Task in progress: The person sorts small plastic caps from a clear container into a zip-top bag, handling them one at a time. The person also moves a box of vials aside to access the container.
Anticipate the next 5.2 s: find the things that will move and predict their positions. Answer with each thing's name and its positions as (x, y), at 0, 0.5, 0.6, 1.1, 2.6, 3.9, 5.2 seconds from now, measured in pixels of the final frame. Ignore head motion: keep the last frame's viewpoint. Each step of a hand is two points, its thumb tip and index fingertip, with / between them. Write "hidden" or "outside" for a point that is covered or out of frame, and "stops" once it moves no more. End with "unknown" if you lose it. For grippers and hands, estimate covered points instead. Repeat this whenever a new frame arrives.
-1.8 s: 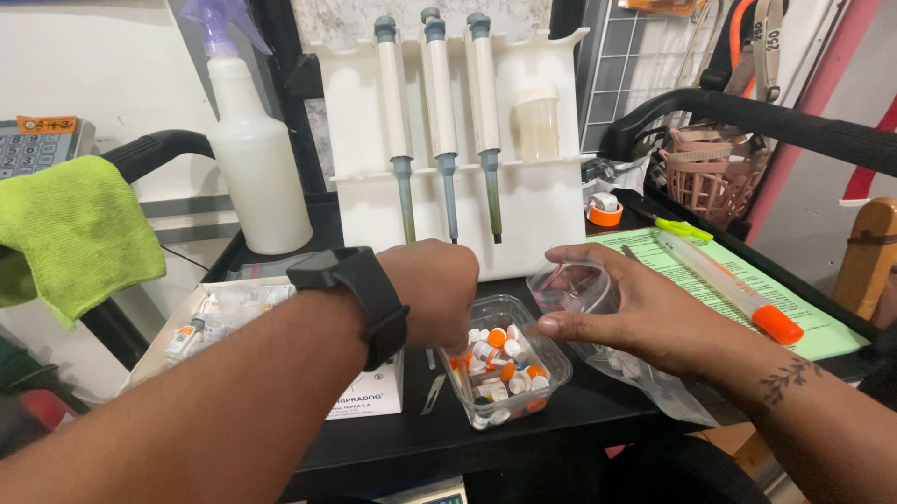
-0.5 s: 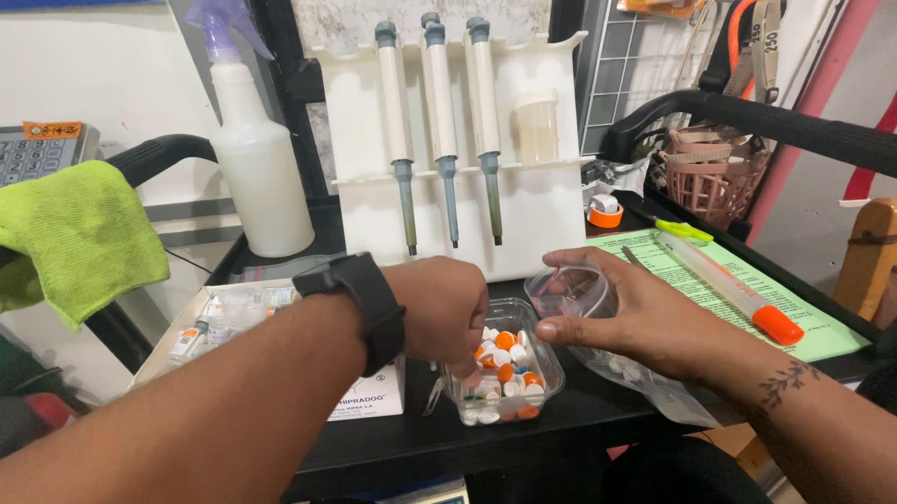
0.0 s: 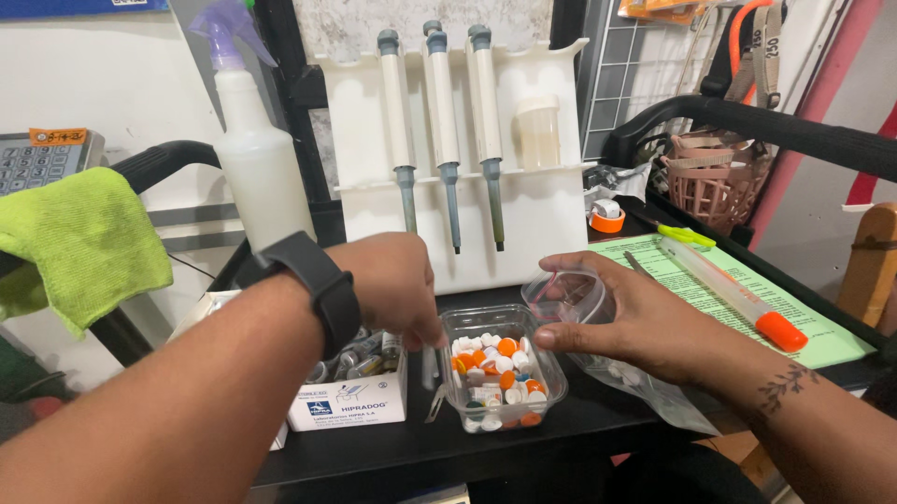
capped needle with blue hub: (429, 367) hidden hidden hidden (437, 406) stops
left hand: (431, 338)/(413, 334) (504, 367)/(493, 363) (500, 369)/(488, 363) (492, 384)/(477, 356) (504, 371)/(498, 375) (505, 300)/(485, 299) (493, 332)/(475, 324)

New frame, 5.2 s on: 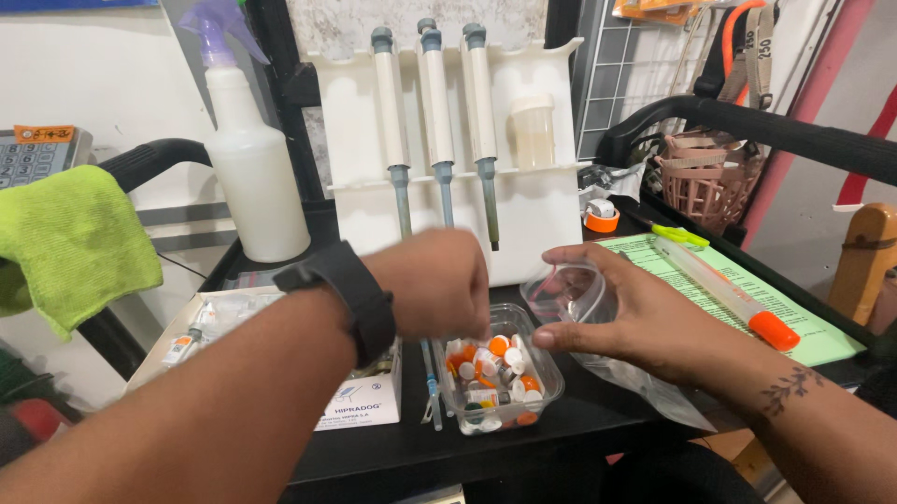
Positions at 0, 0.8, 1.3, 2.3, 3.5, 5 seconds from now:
left hand: (490, 333)/(471, 325) (478, 412)/(464, 387) (477, 413)/(472, 393) (433, 273)/(441, 288) (423, 291)/(421, 287) (489, 358)/(479, 353)

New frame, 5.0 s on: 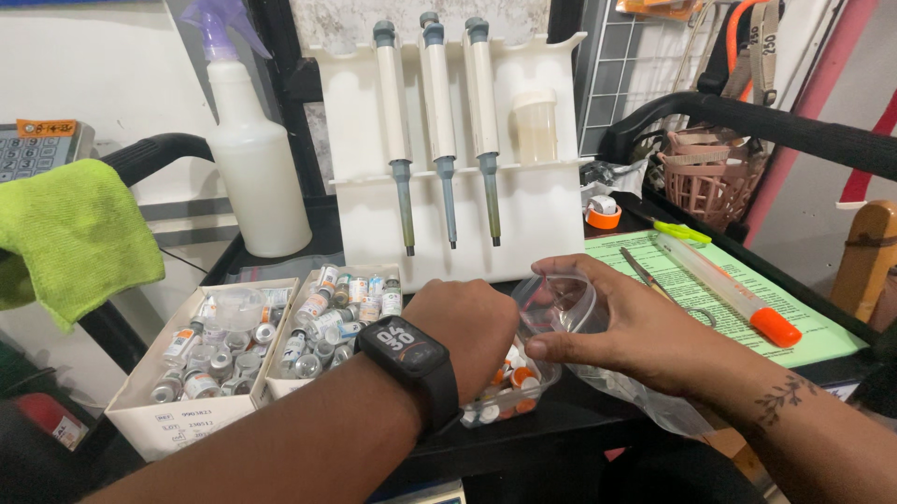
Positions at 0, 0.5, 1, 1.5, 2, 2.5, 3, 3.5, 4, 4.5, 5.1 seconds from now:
clear plastic container of caps: (505, 371) (491, 359) (500, 355) (516, 350) (516, 348) (516, 347) (515, 347) (508, 341) stops
clear zip-top bag: (598, 349) (598, 349) (606, 341) (609, 337) (605, 344) (605, 344) (605, 345) (606, 345) (606, 342) (607, 343) (618, 340)
left hand: (491, 354)/(481, 349) (460, 315)/(470, 311) (450, 319)/(454, 315) (471, 359)/(450, 327) (464, 366)/(451, 334) (463, 363)/(453, 334) (467, 365)/(453, 336) (493, 294)/(467, 290) (478, 322)/(468, 314) (529, 259)/(512, 265) (499, 329)/(485, 310)
right hand: (537, 348)/(542, 275) (538, 347)/(545, 275) (542, 331)/(548, 260) (548, 334)/(559, 254) (541, 347)/(548, 267) (538, 347)/(545, 267) (540, 347)/(546, 270) (538, 349)/(544, 268) (543, 341)/(549, 263) (543, 341)/(549, 263) (549, 330)/(559, 252)

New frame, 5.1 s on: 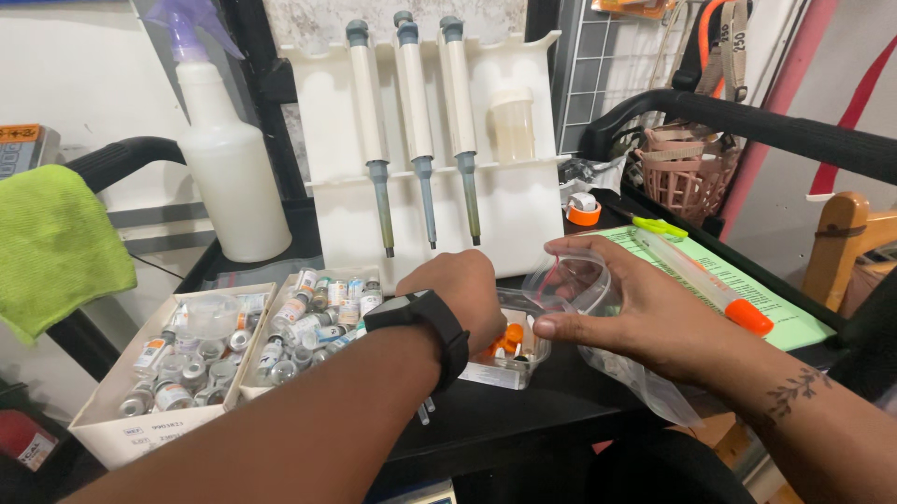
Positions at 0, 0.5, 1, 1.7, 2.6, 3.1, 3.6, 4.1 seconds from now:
left hand: (487, 327)/(473, 308) (504, 336)/(478, 318) (494, 256)/(485, 258) (473, 338)/(448, 318) (473, 293)/(448, 272) (453, 317)/(446, 308) (442, 342)/(432, 319) (446, 323)/(448, 320)

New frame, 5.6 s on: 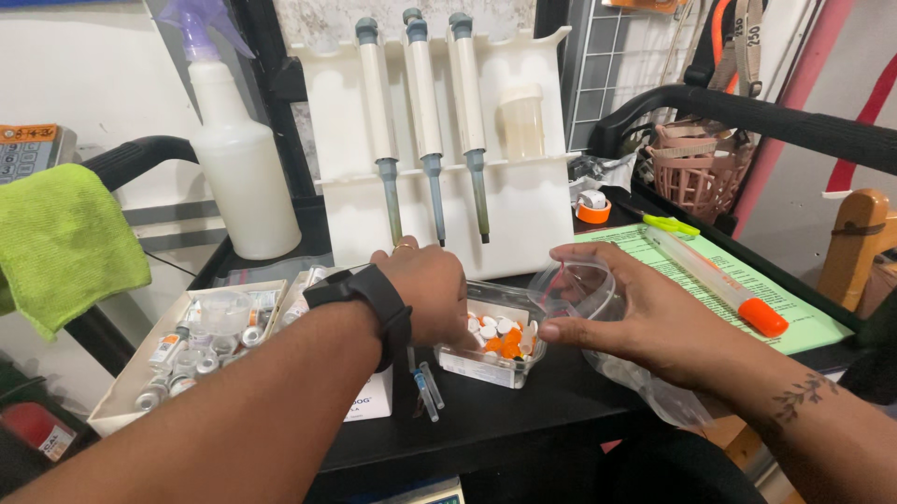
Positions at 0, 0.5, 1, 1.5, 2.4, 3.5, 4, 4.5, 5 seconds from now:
left hand: (463, 342)/(444, 325) (451, 344)/(449, 336) (462, 351)/(451, 328) (466, 352)/(445, 330) (482, 357)/(457, 329) (401, 278)/(387, 265) (470, 331)/(455, 323) (492, 350)/(480, 344) (504, 315)/(488, 309)

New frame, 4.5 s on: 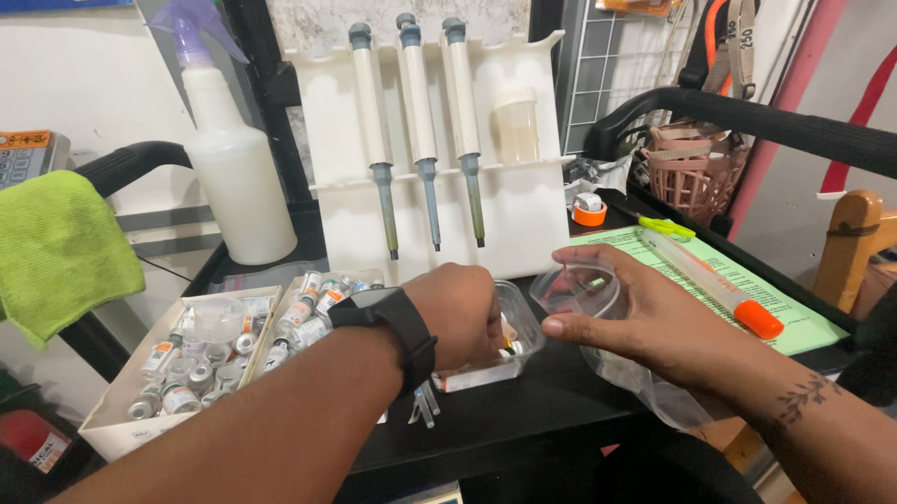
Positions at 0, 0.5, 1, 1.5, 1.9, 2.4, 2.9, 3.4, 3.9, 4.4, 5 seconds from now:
clear zip-top bag: (611, 342) (613, 344) (620, 339) (619, 339) (617, 341) (611, 342) (603, 341) (603, 339) (603, 342) (596, 350) (595, 351)
left hand: (492, 355)/(480, 348) (504, 320)/(488, 314) (522, 339)/(492, 318) (499, 315)/(497, 315) (507, 341)/(516, 338) (478, 351)/(489, 351) (467, 319)/(461, 309) (302, 342)/(278, 334) (374, 306)/(351, 293) (470, 360)/(461, 333) (479, 372)/(466, 350)
right hand: (551, 327)/(553, 262) (552, 334)/(557, 265) (558, 321)/(564, 258) (559, 325)/(565, 260) (556, 325)/(560, 261) (552, 323)/(557, 260) (546, 322)/(549, 261) (546, 319)/(552, 258) (546, 325)/(549, 264) (536, 338)/(539, 274) (535, 338)/(539, 275)

